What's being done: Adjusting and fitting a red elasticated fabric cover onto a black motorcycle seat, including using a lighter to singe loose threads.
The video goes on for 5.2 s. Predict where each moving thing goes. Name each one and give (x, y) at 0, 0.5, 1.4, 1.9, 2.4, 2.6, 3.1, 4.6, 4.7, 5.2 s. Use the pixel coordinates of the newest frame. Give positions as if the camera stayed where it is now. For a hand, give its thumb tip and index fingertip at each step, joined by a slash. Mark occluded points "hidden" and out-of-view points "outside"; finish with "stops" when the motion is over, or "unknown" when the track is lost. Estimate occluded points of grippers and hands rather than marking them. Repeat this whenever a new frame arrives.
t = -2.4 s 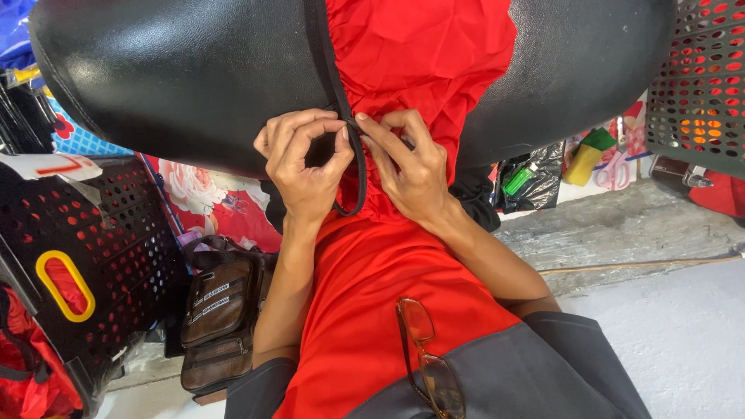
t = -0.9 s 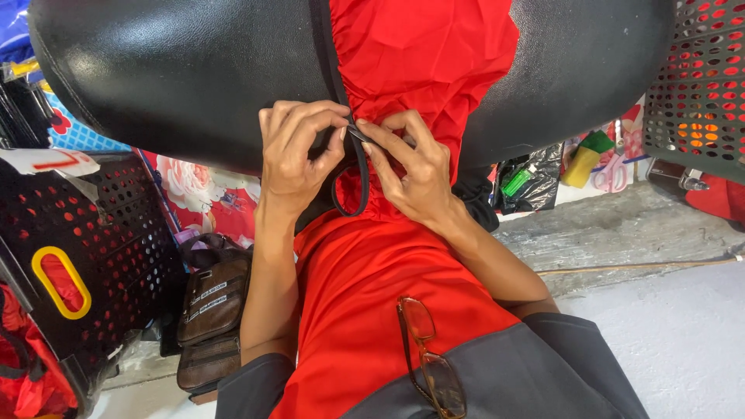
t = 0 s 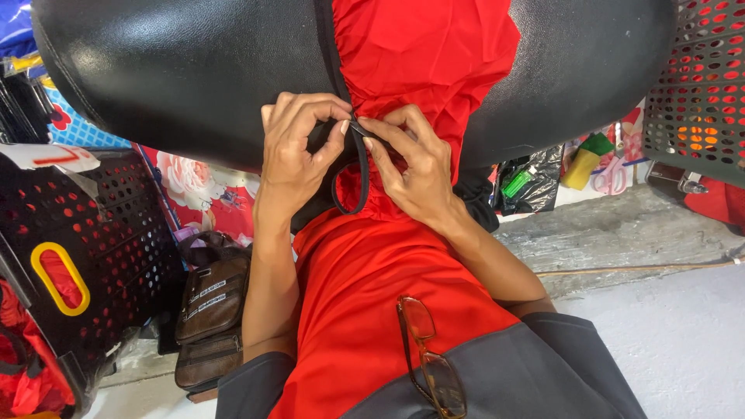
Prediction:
red elasticated seat cover: (417, 79) (416, 79) (417, 78) (417, 79) (416, 77) (416, 77) (417, 76) (420, 70) (424, 67) (389, 59)
black thread snips: (372, 135) (373, 134) (373, 137) (374, 137) (374, 135) (374, 137) (387, 134) (423, 173) (400, 181) (429, 145)
left hand: (344, 117)/(348, 119) (343, 118)/(347, 118) (344, 118)/(348, 120) (344, 118)/(346, 119) (344, 118)/(346, 119) (345, 119)/(347, 120) (325, 124)/(329, 123) (364, 92)/(329, 69) (370, 95)/(343, 96) (335, 123)/(304, 140)
right hand: (371, 134)/(358, 120) (371, 134)/(359, 122) (371, 136)/(360, 123) (371, 136)/(358, 122) (371, 135)/(358, 122) (368, 136)/(358, 122) (380, 131)/(372, 111) (377, 190)/(398, 164) (354, 199)/(391, 174) (418, 127)/(428, 126)

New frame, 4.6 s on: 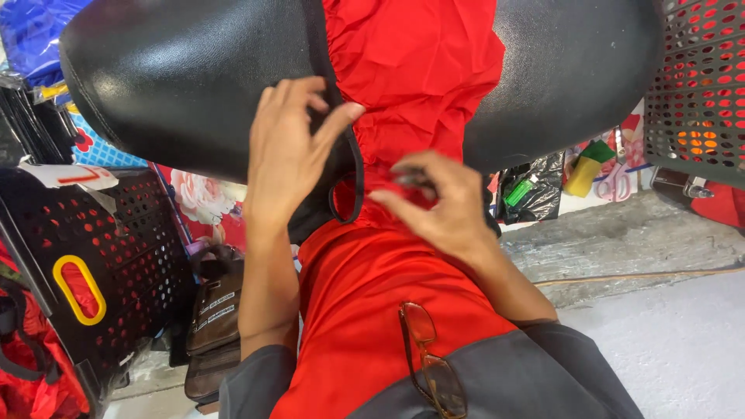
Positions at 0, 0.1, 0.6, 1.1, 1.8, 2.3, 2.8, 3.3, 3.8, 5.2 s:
red elasticated seat cover: (410, 84) (414, 82) (379, 75) (325, 65) (347, 74) (335, 81) (339, 84) (308, 68) (301, 91) (278, 86)
black thread snips: (417, 180) (395, 189) (422, 154) (435, 120) (440, 197) (462, 119) (552, 159) (469, 44) (433, 19) (556, 59)
left hand: (358, 106)/(326, 86) (364, 109)/(339, 110) (331, 135)/(303, 152) (355, 151)/(347, 133) (379, 158)/(375, 154) (384, 173)/(377, 172) (387, 177)/(379, 169) (336, 191)/(341, 201) (326, 137)/(320, 126) (323, 120)/(293, 86)
right hand: (373, 198)/(393, 173) (351, 207)/(386, 182) (410, 137)/(419, 136) (444, 103)/(411, 118) (409, 172)/(421, 166) (450, 109)/(469, 98) (491, 157)/(512, 119) (421, 53)/(440, 39) (399, 10)/(397, 34) (634, 116)/(608, 137)

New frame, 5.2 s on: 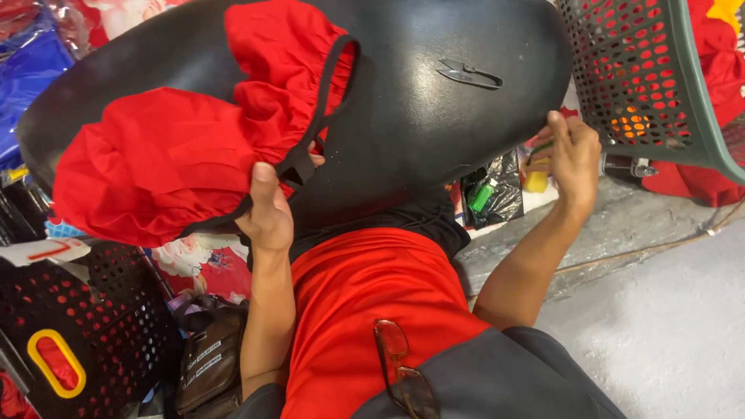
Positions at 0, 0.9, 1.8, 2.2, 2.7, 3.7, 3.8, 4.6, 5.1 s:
red elasticated seat cover: (209, 140) (218, 152) (228, 150) (227, 151) (229, 151) (233, 149) (233, 150) (232, 151) (246, 153)
green lighter: (482, 197) (481, 193) (414, 170) (334, 179) (340, 173) (339, 168) (351, 165) (367, 145) (355, 167)
left hand: (263, 162)/(228, 137) (303, 182)/(310, 156) (302, 162)/(302, 146) (305, 158)/(302, 145) (304, 163)/(297, 148) (311, 160)/(304, 151) (308, 161)/(304, 150) (317, 170)/(316, 153) (313, 171)/(314, 155)
right hand: (556, 113)/(540, 135) (476, 177)/(489, 170) (388, 169)/(405, 148) (342, 159)/(332, 184) (339, 146)/(331, 181) (342, 133)/(319, 173) (356, 135)/(330, 167) (352, 142)/(344, 162) (357, 133)/(338, 175)

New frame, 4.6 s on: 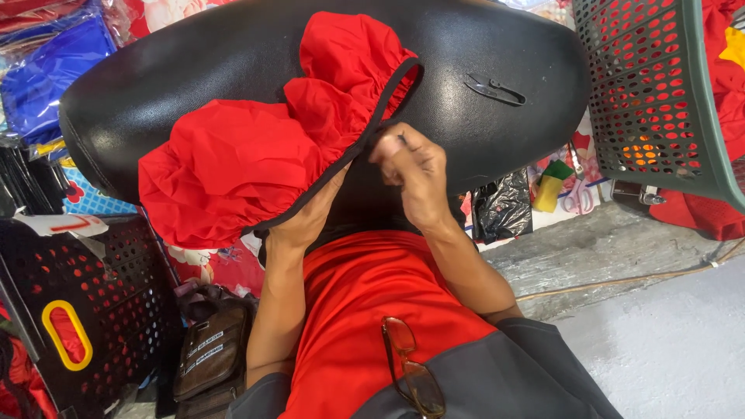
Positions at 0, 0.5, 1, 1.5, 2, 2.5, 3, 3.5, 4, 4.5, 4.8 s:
red elasticated seat cover: (270, 140) (282, 143) (285, 141) (285, 142) (285, 144) (284, 139) (289, 139) (297, 139) (316, 179) (341, 188) (347, 192)
green lighter: (402, 143) (387, 164) (383, 161) (416, 156) (377, 190) (570, 150) (517, 203) stops
left hand: (345, 166)/(348, 149) (342, 167)/(346, 151) (340, 163)/(345, 149) (332, 159)/(338, 146) (330, 158)/(336, 146) (317, 164)/(328, 154) (329, 164)/(327, 151) (310, 168)/(322, 159) (183, 151)/(264, 139) (364, 267)/(346, 224) (344, 192)/(337, 179)
right hand: (386, 140)/(376, 159) (392, 131)/(368, 171) (386, 125)/(361, 168) (411, 154)/(390, 143) (357, 197)/(359, 140) (605, 127)/(603, 123) (584, 190)/(562, 178) (448, 109)/(450, 99) (396, 129)/(394, 143) (422, 124)/(413, 140) (447, 140)/(414, 154)

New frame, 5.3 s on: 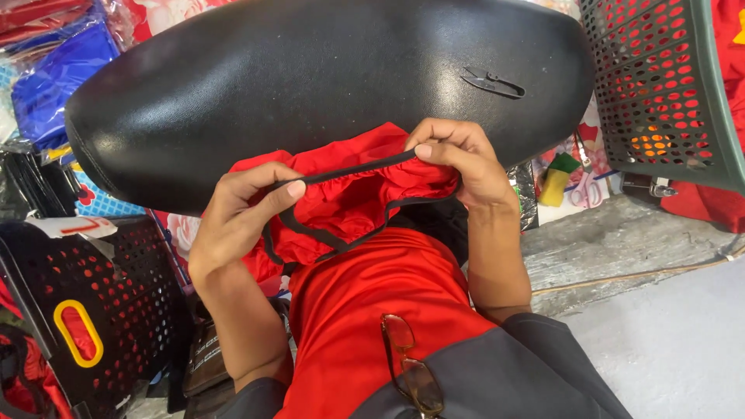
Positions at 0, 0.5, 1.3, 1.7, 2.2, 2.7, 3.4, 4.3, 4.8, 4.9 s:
red elasticated seat cover: (343, 196) (343, 189) (342, 172) (343, 167) (332, 159) (338, 164) (336, 164) (328, 163) (318, 156) (318, 156)
left hand: (301, 187)/(308, 199) (328, 183)/(320, 166) (317, 180)/(310, 183) (297, 164)/(301, 183) (371, 174)/(383, 162) (270, 157)/(278, 156) (298, 190)/(257, 148) (226, 188)/(221, 177) (227, 165)/(217, 144) (247, 173)/(228, 141)
right hand: (419, 150)/(406, 149) (412, 168)/(409, 144) (442, 153)/(439, 173) (443, 147)/(437, 172) (397, 167)/(418, 171) (398, 160)/(411, 171) (431, 141)/(447, 158) (441, 127)/(461, 133) (349, 175)/(344, 161) (352, 159)/(337, 140)

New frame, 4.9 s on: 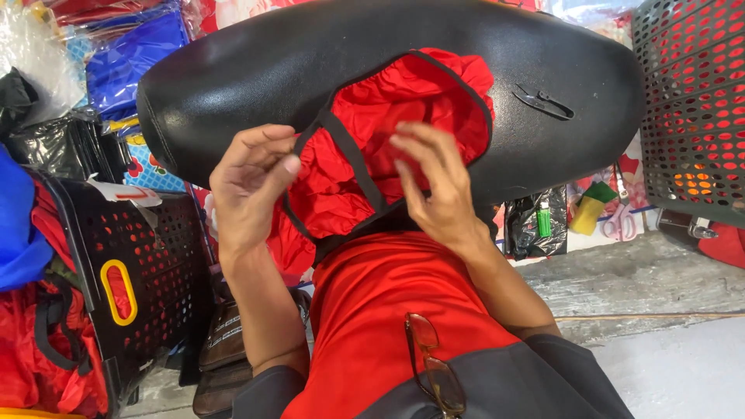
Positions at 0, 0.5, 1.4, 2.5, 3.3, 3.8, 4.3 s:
red elasticated seat cover: (367, 151) (365, 168) (379, 171) (344, 243) (341, 25) (295, 2) (351, 64)
left hand: (300, 159)/(287, 128) (268, 193)/(266, 167) (202, 225)/(186, 231) (83, 286)/(98, 306) (148, 117)/(135, 54) (127, 79)/(68, 14) (199, 135)/(217, 101)
right hand: (400, 158)/(390, 137) (465, 80)/(463, 83) (569, 112)/(560, 123) (620, 253)/(606, 245) unknown

